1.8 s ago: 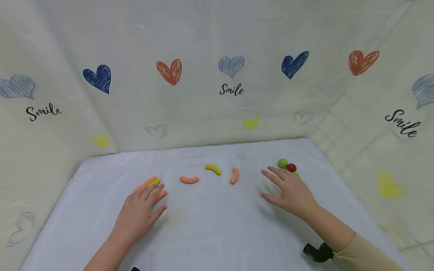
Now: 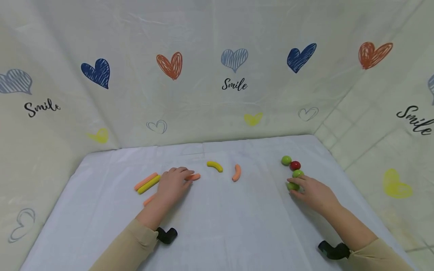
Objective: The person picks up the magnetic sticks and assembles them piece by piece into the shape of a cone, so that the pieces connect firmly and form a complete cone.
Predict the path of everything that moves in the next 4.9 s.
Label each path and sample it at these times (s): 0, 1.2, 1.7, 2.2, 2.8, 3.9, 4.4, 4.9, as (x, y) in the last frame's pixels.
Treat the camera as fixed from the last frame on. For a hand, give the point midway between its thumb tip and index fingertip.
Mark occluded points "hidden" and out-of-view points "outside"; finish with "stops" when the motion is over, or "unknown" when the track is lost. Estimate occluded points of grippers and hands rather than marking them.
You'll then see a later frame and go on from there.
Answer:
curved peach magnetic stick: (192, 178) (189, 180) (190, 187) (194, 194) (197, 199) (197, 203) stops
green magnetic ball: (292, 187) (288, 188) (264, 187) (236, 189) (213, 191) (208, 193) stops
left hand: (198, 178) (198, 180) (199, 186) (203, 191) (206, 194) (206, 198) stops
right hand: (296, 189) (292, 190) (269, 189) (241, 190) (218, 192) (211, 195) (216, 188) (229, 176)

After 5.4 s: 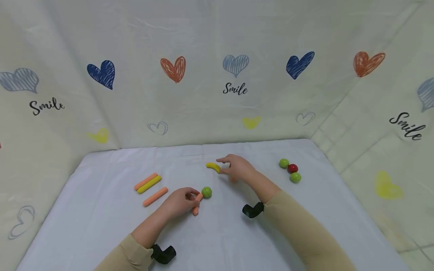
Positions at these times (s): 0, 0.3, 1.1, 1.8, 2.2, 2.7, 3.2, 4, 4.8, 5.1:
curved peach magnetic stick: (197, 203) (196, 204) (195, 204) (195, 204) (195, 203) (194, 204) (194, 204) (196, 206) (197, 217) (200, 216)
curved yellow magnetic stick: (214, 166) (214, 166) (214, 166) (222, 180) (227, 188) (221, 193) (221, 193) (223, 194) (211, 190) (209, 188)
left hand: (205, 199) (205, 200) (205, 200) (205, 200) (205, 200) (205, 200) (206, 200) (221, 197) (213, 196) (211, 194)
right hand: (223, 167) (219, 166) (216, 167) (226, 182) (231, 191) (226, 196) (226, 194) (231, 198) (220, 191) (218, 188)

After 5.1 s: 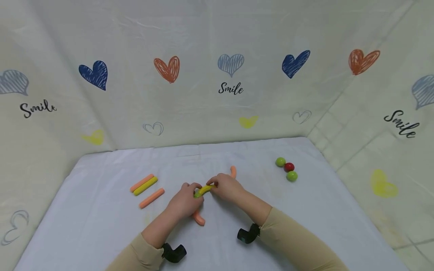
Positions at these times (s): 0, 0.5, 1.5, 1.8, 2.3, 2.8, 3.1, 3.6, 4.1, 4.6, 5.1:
green magnetic ball: (280, 162) (280, 162) (280, 162) (280, 162) (280, 162) (280, 163) (280, 162) (279, 162) (266, 163) (247, 175) (229, 189)
left hand: (207, 195) (206, 194) (210, 186) stops
right hand: (215, 189) (213, 187) (246, 171) (266, 166) (284, 161) (284, 161) (284, 162) (283, 161) (271, 164) (252, 176) (234, 190)

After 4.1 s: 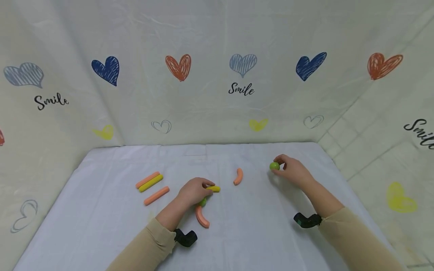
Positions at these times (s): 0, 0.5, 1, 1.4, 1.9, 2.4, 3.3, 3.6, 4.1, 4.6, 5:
curved peach magnetic stick: (201, 218) (200, 218) (201, 217) (202, 219) (201, 219) (202, 220) (228, 223) (231, 219) stops
green magnetic ball: (203, 202) (203, 202) (202, 202) (202, 203) (201, 203) (201, 203) (213, 213) stops
curved yellow magnetic stick: (212, 189) (212, 189) (211, 187) (211, 188) (211, 189) (211, 190) (209, 196) stops
green magnetic ball: (275, 167) (255, 178) (236, 191) (228, 191) (222, 191) (224, 191) (217, 187) stops
right hand: (279, 167) (260, 179) (240, 193) (233, 194) (228, 193) (230, 192) (223, 187) (221, 187) (233, 180) (248, 175) (244, 177)

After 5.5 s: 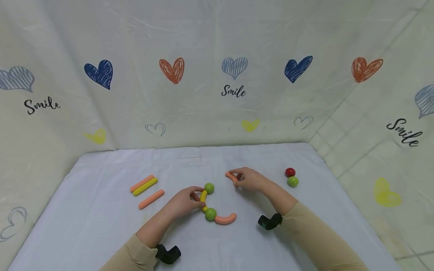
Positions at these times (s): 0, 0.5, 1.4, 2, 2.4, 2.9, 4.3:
curved peach magnetic stick: (233, 178) (230, 178) (229, 178) (223, 180) stops
right hand: (238, 179) (236, 179) (234, 178) (228, 180) (224, 181) (226, 178) (230, 183)

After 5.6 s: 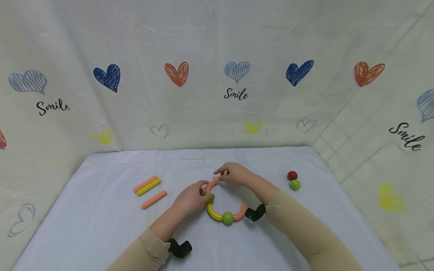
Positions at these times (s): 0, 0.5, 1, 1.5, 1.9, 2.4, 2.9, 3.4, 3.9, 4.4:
green magnetic ball: (295, 184) (295, 184) (295, 184) (295, 184) (294, 184) (294, 185) (290, 183) (266, 181) (239, 178) (228, 181)
right hand: (222, 178) (241, 177) (277, 178) (300, 181) (303, 185) (300, 186) (296, 185) (272, 182) (245, 180) (233, 182)

